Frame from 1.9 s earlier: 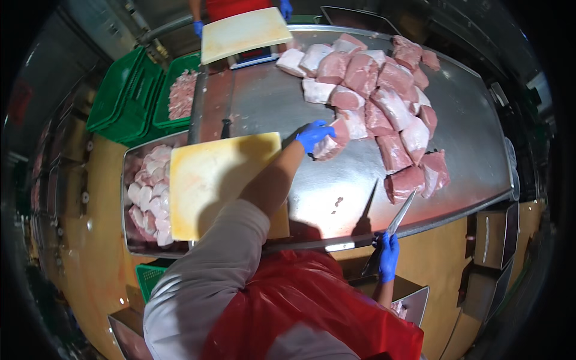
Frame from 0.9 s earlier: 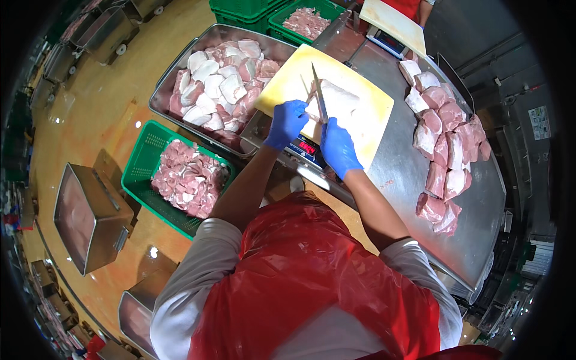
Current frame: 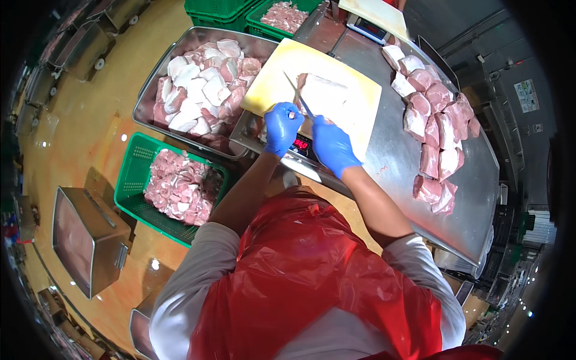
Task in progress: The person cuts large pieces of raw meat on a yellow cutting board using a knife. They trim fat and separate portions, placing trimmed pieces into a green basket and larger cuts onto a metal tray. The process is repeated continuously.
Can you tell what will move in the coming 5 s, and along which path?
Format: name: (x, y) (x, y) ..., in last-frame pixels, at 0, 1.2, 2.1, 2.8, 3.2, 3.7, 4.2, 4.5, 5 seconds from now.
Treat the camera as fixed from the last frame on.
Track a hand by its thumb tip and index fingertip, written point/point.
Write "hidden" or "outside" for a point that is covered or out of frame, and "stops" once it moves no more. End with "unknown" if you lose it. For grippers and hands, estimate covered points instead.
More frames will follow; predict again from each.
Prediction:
black-handled butcher knife: (311, 114) (349, 103) (354, 144) (339, 104) (290, 60) (275, 162) (438, 144) (410, 197) (412, 236)
fat-capped pork chunk: (323, 96) (319, 96) (317, 94) (317, 94) (241, 48) hidden hidden hidden hidden
left hand: (301, 114)/(298, 114) (309, 77)/(307, 77) (281, 116)/(278, 116) (288, 118)/(284, 111) (199, 77)/(199, 72) (165, 134)/(143, 123) (258, 83)/(256, 76) (411, 136)/(403, 114) (415, 129)/(408, 110)
right hand: (317, 128)/(320, 123) (349, 99)/(342, 102) (356, 143)/(356, 147) (334, 99)/(328, 102) (291, 73)/(284, 78) (294, 178)/(286, 166) (436, 141)/(430, 144) (409, 196)/(404, 197) (410, 236)/(405, 235)

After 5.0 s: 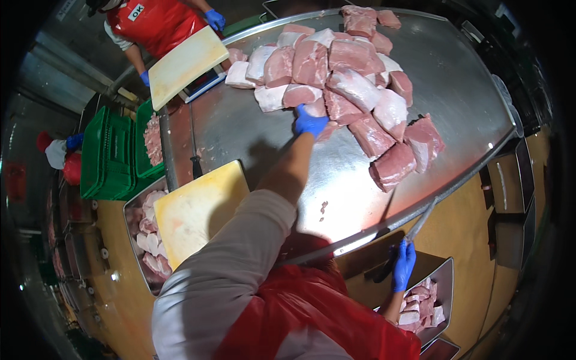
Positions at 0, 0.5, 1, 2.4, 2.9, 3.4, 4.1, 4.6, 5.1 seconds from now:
black-handled butcher knife: (408, 239) (383, 205) (277, 212) (271, 264) (211, 262) (217, 274) (278, 271) (237, 267) (245, 212)
pink pork chunk with white fat: (318, 116) (286, 190) (205, 234) (205, 234) (204, 235) (204, 231) (212, 234) stops
left hand: (330, 120)/(307, 108) (265, 205)/(272, 178) (221, 276)/(210, 267) (197, 272)/(189, 273) (201, 269)/(201, 274) (201, 262)/(195, 258) (200, 286)/(198, 282) (192, 257)/(181, 246) (203, 256)/(200, 257)
right hand: (404, 241)/(399, 244) (381, 206)/(376, 212) (276, 216)/(280, 220) (283, 272)/(282, 264) (222, 271)/(224, 264) (227, 283)/(228, 276) (289, 278)/(290, 271) (232, 267)/(231, 267) (238, 217)/(238, 216)

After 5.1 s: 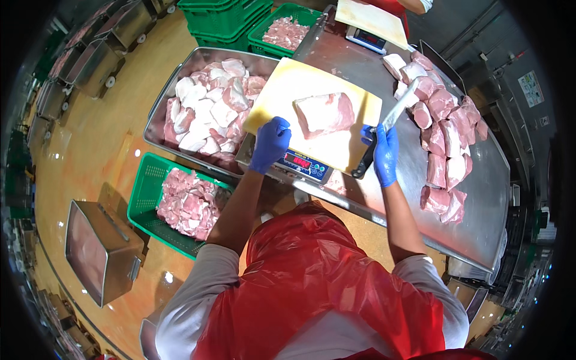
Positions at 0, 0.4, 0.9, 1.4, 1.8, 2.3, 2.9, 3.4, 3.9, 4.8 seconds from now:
black-handled butcher knife: (384, 127) (312, 119) (361, 142) (361, 146) (380, 143) (359, 107) (346, 152) (321, 141) (401, 164) (353, 120)
left hand: (293, 130)/(288, 128) (310, 132)/(306, 135) (321, 135)/(316, 131) (306, 146)/(301, 146) (224, 155)/(221, 144) (297, 132)/(297, 126) (308, 146)/(306, 145) (301, 149)/(297, 151) (196, 201)/(196, 194) (297, 117)/(293, 110)
right hand: (377, 125)/(373, 125) (318, 128)/(321, 126) (364, 149)/(368, 146) (365, 149)/(363, 145) (376, 145)/(374, 149) (355, 103)/(350, 110) (352, 159)/(353, 155) (330, 149)/(330, 145) (400, 164)/(400, 169) (351, 117)/(344, 121)

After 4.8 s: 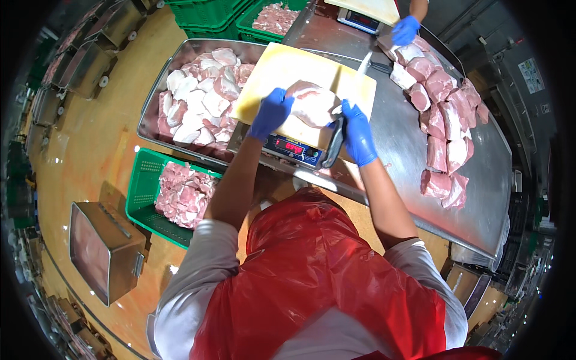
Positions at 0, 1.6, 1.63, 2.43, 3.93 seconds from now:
black-handled butcher knife: (347, 103) (308, 124) (307, 124) (353, 104) (435, 249)
left hand: (289, 103)/(285, 96) (297, 138)/(296, 137) (295, 137)/(293, 136) (177, 187)/(177, 179) (423, 174)/(422, 173)
right hand: (344, 100)/(337, 104) (319, 130)/(318, 126) (320, 130)/(319, 127) (353, 96)/(343, 99) (435, 247)/(429, 247)

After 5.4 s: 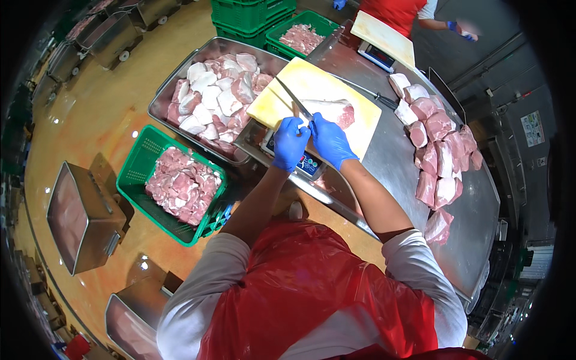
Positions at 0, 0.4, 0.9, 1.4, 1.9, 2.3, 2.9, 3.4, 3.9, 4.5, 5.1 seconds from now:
black-handled butcher knife: (311, 118) (359, 166) (356, 165) (364, 131) (340, 135) (321, 146) (304, 129) (352, 164) (354, 148) (338, 134) (330, 131)
thin strip of meat: hidden (296, 133) (274, 145) hidden hidden hidden hidden hidden hidden hidden hidden
small white fat trimming: hidden hidden hidden hidden hidden hidden (293, 134) (195, 170) hidden hidden hidden
left hand: (304, 127)/(301, 123) (290, 137)/(287, 134) (252, 150)/(247, 146) (281, 104)/(286, 91) (296, 135)/(296, 126) (293, 135)/(291, 135) (298, 134)/(293, 135) (200, 169)/(196, 169) (274, 148)/(273, 147) (325, 140)/(324, 151) (318, 139)/(323, 150)
right hand: (313, 128)/(317, 126) (363, 172)/(363, 169) (361, 172)/(359, 168) (359, 130)/(354, 133) (339, 136)/(339, 143) (326, 154)/(328, 153) (311, 142)/(315, 139) (358, 170)/(360, 168) (356, 151)/(357, 148) (340, 138)/(343, 140) (333, 136)/(336, 136)

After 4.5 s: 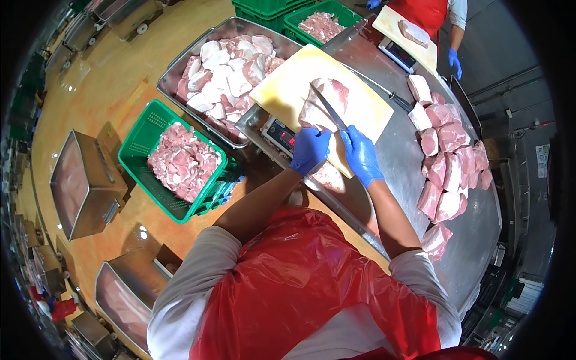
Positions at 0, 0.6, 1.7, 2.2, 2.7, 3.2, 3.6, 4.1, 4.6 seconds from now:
black-handled butcher knife: (343, 129) (334, 125) (337, 127) (389, 148) (350, 140) (386, 122) (314, 123) (369, 167) (310, 177)
flat slice of lean meat: hidden hidden (317, 135) (296, 145) hidden hidden hidden hidden hidden
left hand: (329, 133)/(326, 144) (321, 131)/(325, 144) (311, 132)/(313, 144) (283, 147)/(285, 156) (278, 89)/(277, 79) (298, 112)/(296, 110) (303, 124)/(298, 126) (282, 138)/(279, 137) (241, 115)/(235, 105)
right hand: (344, 134)/(347, 135) (337, 130)/(340, 130) (339, 133)/(344, 133) (393, 152)/(392, 147) (350, 135)/(341, 139) (385, 113)/(376, 115) (315, 129)/(319, 129) (373, 172)/(375, 169) (314, 178)/(317, 176)

